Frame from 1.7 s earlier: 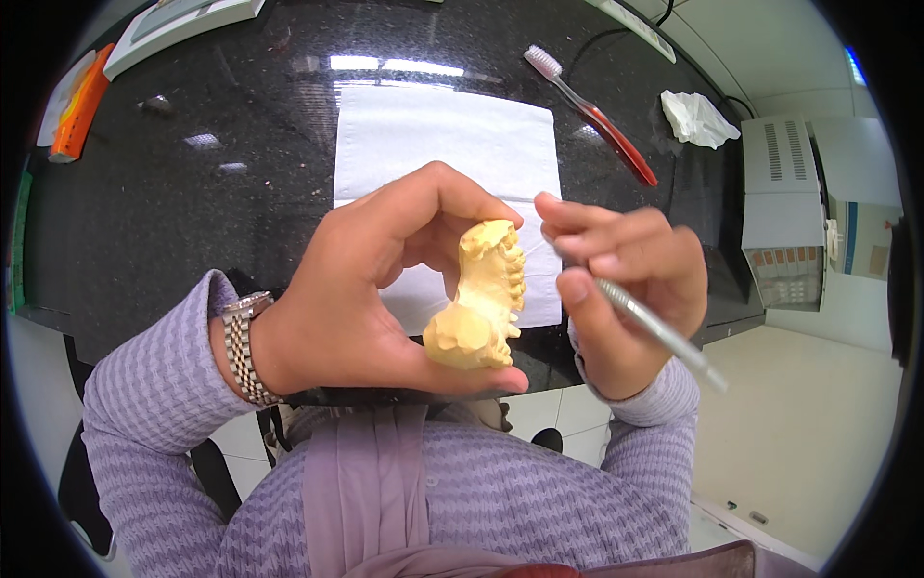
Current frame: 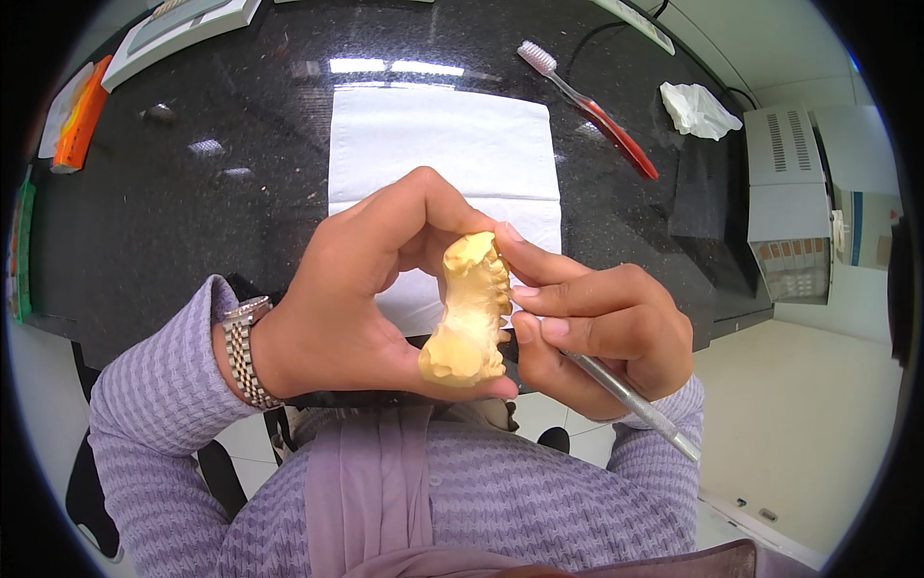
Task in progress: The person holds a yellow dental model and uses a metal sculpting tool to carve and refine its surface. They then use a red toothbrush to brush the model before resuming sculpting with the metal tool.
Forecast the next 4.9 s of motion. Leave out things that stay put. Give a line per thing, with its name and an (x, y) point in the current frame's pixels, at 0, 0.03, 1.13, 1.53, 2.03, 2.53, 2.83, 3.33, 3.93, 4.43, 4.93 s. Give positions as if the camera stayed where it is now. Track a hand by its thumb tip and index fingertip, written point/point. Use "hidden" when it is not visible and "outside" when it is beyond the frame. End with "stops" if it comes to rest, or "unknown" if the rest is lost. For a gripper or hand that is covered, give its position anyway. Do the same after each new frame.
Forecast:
yellow dental model: (469, 311) (469, 311) (399, 169) (418, 201) (432, 272) (447, 260) (464, 271) (469, 274) (472, 274) (468, 261) (477, 261)
metal sculpting tool: (614, 386) (613, 386) (644, 194) (641, 193) (630, 293) (626, 280) (620, 300) (617, 328) (627, 332) (617, 320) (630, 334)
left hand: (472, 408)/(507, 240) (472, 406)/(505, 239) (335, 91)/(462, 133) (358, 92)/(479, 186) (413, 166)/(473, 221) (443, 172)/(504, 224) (458, 220)/(500, 250) (474, 248)/(505, 244) (460, 254)/(504, 231) (427, 210)/(503, 225) (400, 253)/(509, 211)
right hand: (509, 328)/(560, 333) (509, 328)/(557, 333) (622, 157)/(608, 145) (670, 192)/(644, 169) (519, 303)/(569, 266) (505, 288)/(556, 256) (494, 316)/(527, 283) (498, 310)/(516, 287) (499, 315)/(517, 288) (503, 311)/(545, 283) (508, 320)/(551, 307)

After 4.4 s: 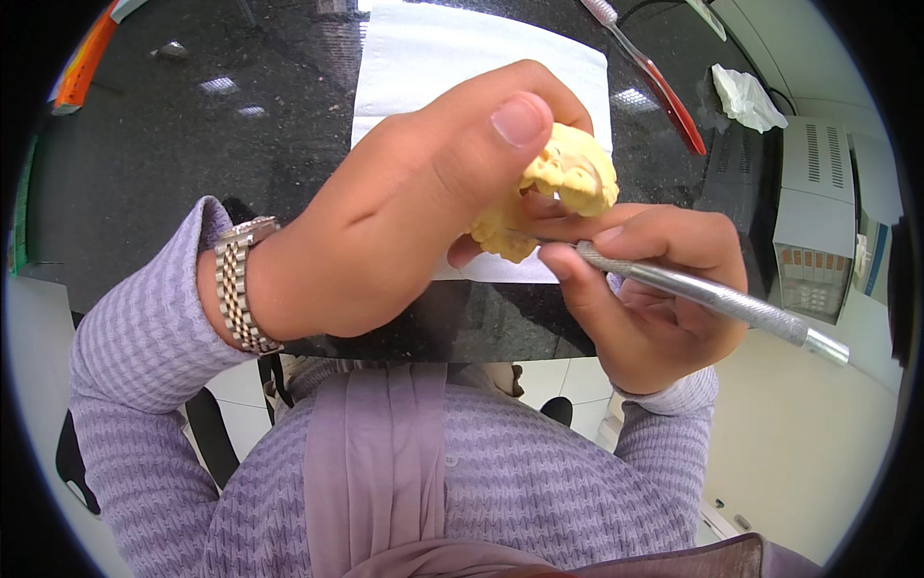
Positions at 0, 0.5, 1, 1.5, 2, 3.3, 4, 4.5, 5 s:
yellow dental model: (546, 188) (571, 183) (542, 194) (542, 194) (548, 201) (545, 215) (548, 202) stops
metal sculpting tool: (693, 290) (712, 308) (707, 334) (710, 324) (723, 297) (708, 309) (710, 318) (709, 320) (717, 322)
left hand: (537, 91)/(574, 160) (514, 124)/(589, 142) (532, 278)/(604, 144) (531, 277)/(604, 151) (532, 286)/(610, 163) (524, 301)/(605, 188) (528, 291)/(605, 176) (531, 287)/(603, 161) (530, 285)/(607, 165)
right hand: (559, 262)/(622, 233) (566, 273)/(635, 261) (563, 276)/(609, 275) (556, 269)/(621, 263) (568, 271)/(642, 253) (554, 272)/(608, 255) (564, 267)/(626, 252) (561, 271)/(611, 255) (576, 262)/(636, 256)

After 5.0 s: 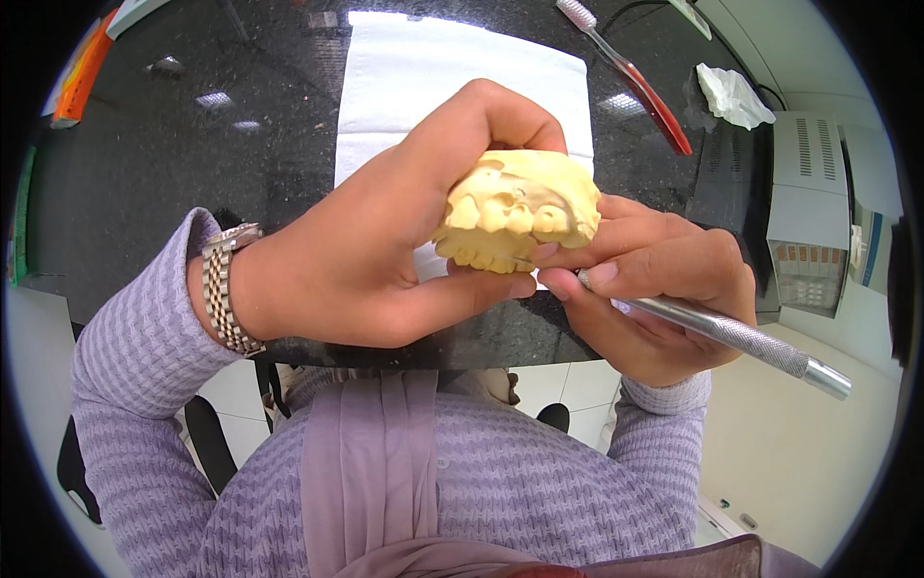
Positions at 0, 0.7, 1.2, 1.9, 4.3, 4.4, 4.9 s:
yellow dental model: (517, 210) (517, 214) (496, 169) (500, 178) (498, 191) (500, 190) (506, 187)
metal sculpting tool: (693, 318) (692, 329) (699, 299) (678, 333) (698, 320) (696, 311) (699, 239)
left hand: (506, 290)/(570, 169) (509, 283)/(564, 164) (505, 245)/(524, 104) (517, 248)/(515, 106) (496, 255)/(530, 125) (496, 254)/(534, 125) (506, 261)/(577, 124)
right hand: (549, 266)/(603, 255) (544, 270)/(582, 263) (564, 252)/(640, 240) (548, 262)/(626, 256) (535, 268)/(588, 262) (534, 268)/(587, 259) (545, 244)/(608, 218)

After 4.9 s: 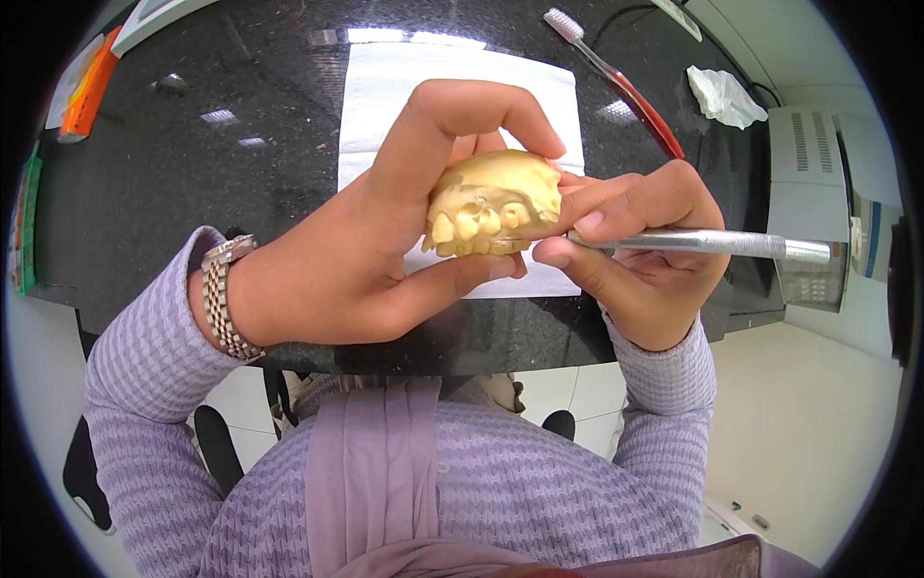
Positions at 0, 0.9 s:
left hand: (497, 271)/(552, 141) (497, 281)/(566, 154)

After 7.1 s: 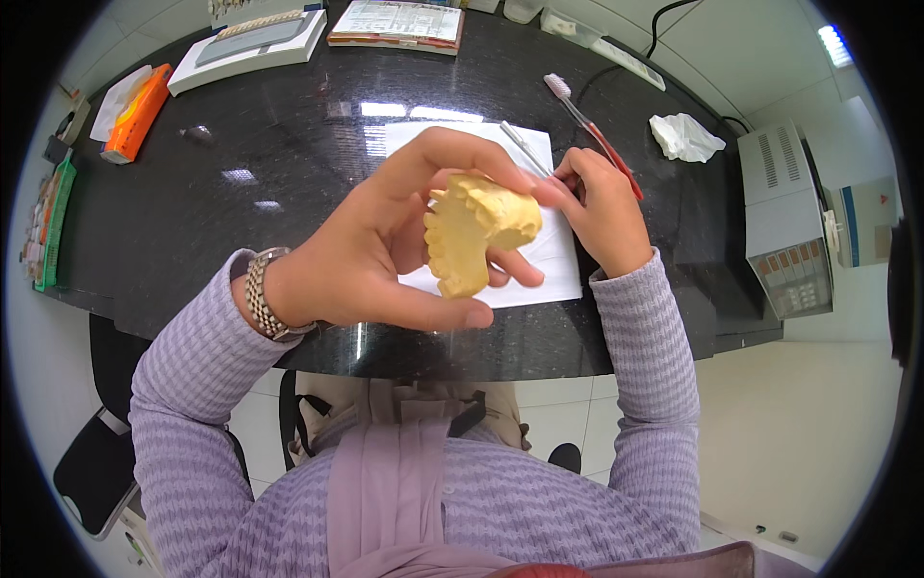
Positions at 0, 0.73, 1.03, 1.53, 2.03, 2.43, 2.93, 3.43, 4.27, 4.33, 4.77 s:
yellow dental model: (474, 231) (465, 220) (431, 158) (412, 156) (448, 178) (455, 215) (475, 227) (477, 240) (469, 268) (469, 268) (470, 277)
metal sculpting tool: (528, 153) (536, 168) (532, 160) (536, 152) (623, 126) (642, 171) (607, 198) (624, 246) (607, 260) (605, 261) (600, 273)
left hand: (482, 327)/(522, 161) (483, 299)/(507, 161) (464, 213)/(462, 124) (470, 216)/(453, 117) (480, 232)/(475, 129) (482, 254)/(463, 171) (488, 283)/(502, 176) (489, 289)/(510, 172) (497, 309)/(492, 215) (494, 307)/(490, 221) (491, 304)/(487, 235)
right hand: (553, 186)/(568, 183) (573, 175)/(569, 170) (559, 194)/(567, 183) (565, 187)/(575, 177) (604, 152)/(609, 139) (622, 160)/(630, 164) (586, 194)/(581, 187) (535, 243)/(556, 230) (525, 255)/(555, 240) (524, 253)/(555, 239) (518, 264)/(554, 248)

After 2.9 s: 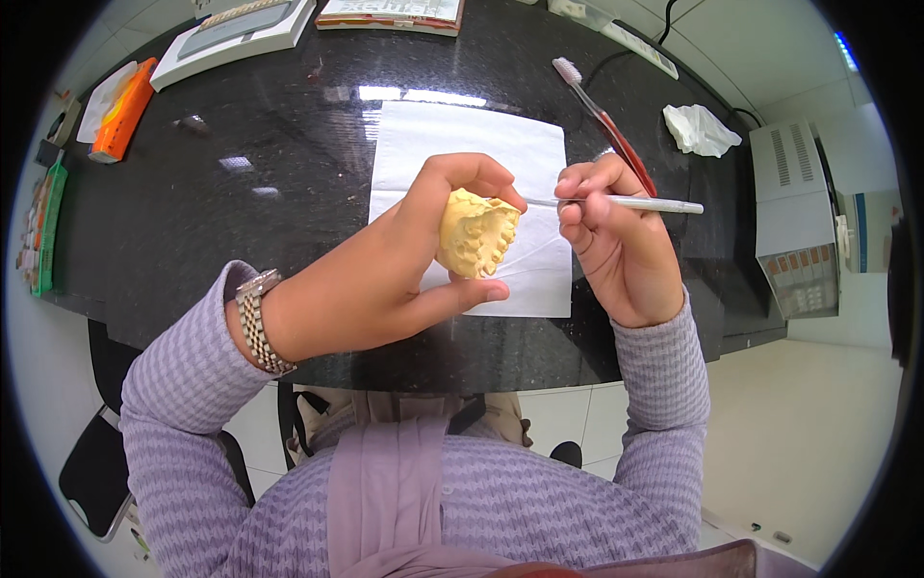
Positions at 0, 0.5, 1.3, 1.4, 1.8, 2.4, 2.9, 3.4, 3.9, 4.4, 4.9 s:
yellow dental model: (476, 233) (479, 247) (469, 276) (469, 276) (470, 285) stops
metal sculpting tool: (624, 202) (641, 257) (622, 275) (621, 275) (615, 289) (616, 289) (613, 281) (613, 284) stops
left hand: (490, 293)/(508, 176) (491, 299)/(516, 171) (500, 322)/(495, 217) (496, 319)/(492, 223) (493, 314)/(489, 239) (490, 310)/(489, 235) (490, 305)/(491, 233) (488, 303)/(488, 235) (490, 305)/(490, 231) (490, 306)/(487, 233) (484, 310)/(484, 235)
right hand: (601, 196)/(595, 187) (543, 251)/(567, 237) (531, 263)/(566, 249) (530, 262)/(566, 248) (523, 274)/(565, 258) stops

